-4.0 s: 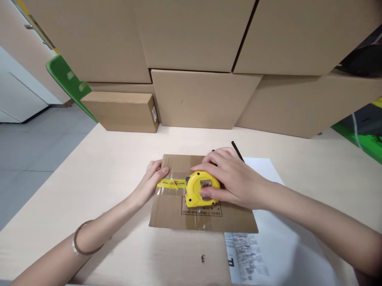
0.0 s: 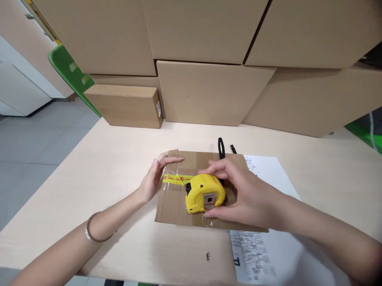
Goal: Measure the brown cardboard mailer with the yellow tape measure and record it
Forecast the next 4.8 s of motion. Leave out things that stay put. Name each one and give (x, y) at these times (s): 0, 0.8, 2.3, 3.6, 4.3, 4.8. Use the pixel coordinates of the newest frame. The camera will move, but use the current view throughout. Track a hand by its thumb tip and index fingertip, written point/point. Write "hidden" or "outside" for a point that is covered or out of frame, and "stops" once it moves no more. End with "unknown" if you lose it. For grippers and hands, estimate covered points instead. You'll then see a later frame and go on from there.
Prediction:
yellow tape measure: (205, 194) (250, 177) (250, 236) (247, 234) (215, 189) (192, 158)
brown cardboard mailer with yellow tape: (208, 192) (207, 192) (215, 195) (217, 193) (212, 191) (222, 192)
left hand: (157, 157)/(180, 161) (171, 175)/(182, 162) (216, 258)/(224, 220) (200, 242)/(215, 215) (166, 162)/(170, 139) (171, 214)/(152, 151)
right hand: (201, 213)/(201, 176) (247, 189)/(242, 169) (277, 242)/(245, 250) (270, 231)/(239, 225) unknown

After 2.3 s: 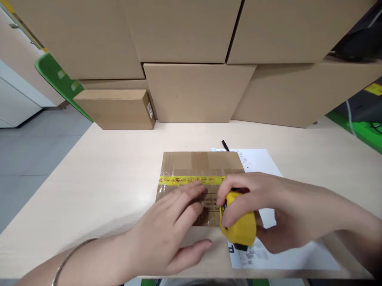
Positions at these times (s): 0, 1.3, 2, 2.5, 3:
yellow tape measure: (238, 222) (237, 221) (204, 181) (181, 154) (185, 153)
left hand: (206, 243)/(212, 208) (190, 230)/(202, 203) (156, 160)/(161, 138) (165, 209)/(142, 150) (165, 211)/(143, 149)
right hand: (261, 223)/(230, 231) (255, 215)/(226, 211) unknown

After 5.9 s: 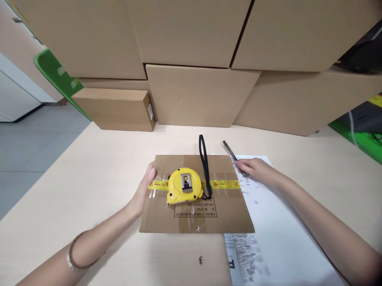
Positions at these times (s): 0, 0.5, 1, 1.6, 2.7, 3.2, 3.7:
black pen: (233, 156) (272, 162) (270, 160) (269, 162) (255, 147) (261, 170) (232, 160)
right hand: (233, 162)/(240, 172) (236, 167)/(246, 167) (234, 166)/(245, 171) (236, 169)/(248, 174) (234, 162)/(241, 168) (229, 170)/(236, 175) (232, 167)/(246, 177)

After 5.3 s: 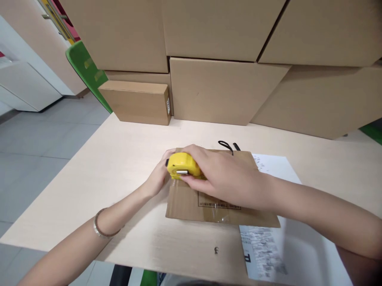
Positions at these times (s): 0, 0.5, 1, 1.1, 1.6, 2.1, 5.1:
yellow tape measure: (183, 165) (291, 170) (232, 163) (194, 163) (245, 222) (230, 194) hidden
brown cardboard mailer with yellow tape: (216, 195) (217, 186) (219, 186) (219, 189) (221, 184) (220, 184) (228, 170)
left hand: (174, 158)/(182, 156) (178, 162)/(188, 158) (175, 159)/(187, 158) (163, 152)/(185, 156) (194, 202)/(205, 167) (220, 267)/(232, 224) (178, 199)/(179, 153)
right hand: (180, 176)/(181, 164) (285, 180)/(295, 166) (234, 177)/(244, 171) (196, 175)/(203, 167) (263, 224)/(231, 208) (240, 199)/(218, 186) unknown

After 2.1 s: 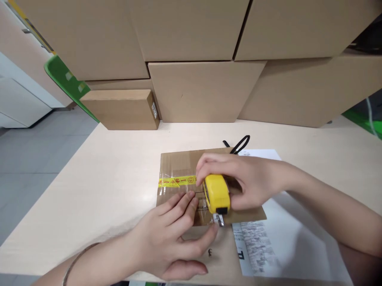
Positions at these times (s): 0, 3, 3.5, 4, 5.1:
yellow tape measure: (217, 195) hidden hidden (176, 167) (199, 166)
brown cardboard mailer with yellow tape: (204, 187) (210, 172) (211, 173) (199, 182) (202, 189)
black pen: (226, 145) hidden hidden hidden (233, 153)
left hand: (206, 273)/(217, 226) (164, 205)/(160, 160) (165, 205)/(160, 159) (165, 203)/(149, 150) (160, 158)/(171, 156)

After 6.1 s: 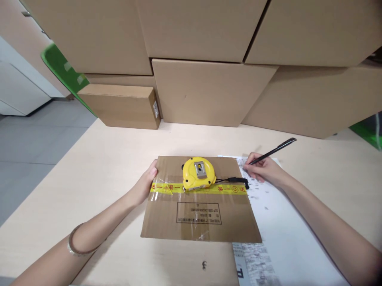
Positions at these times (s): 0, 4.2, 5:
yellow tape measure: (199, 173) (199, 173) (193, 183)
black pen: (270, 153) (237, 162) (230, 156)
right hand: (242, 164)/(249, 165) (235, 168)/(251, 180) (187, 195)/(186, 172)

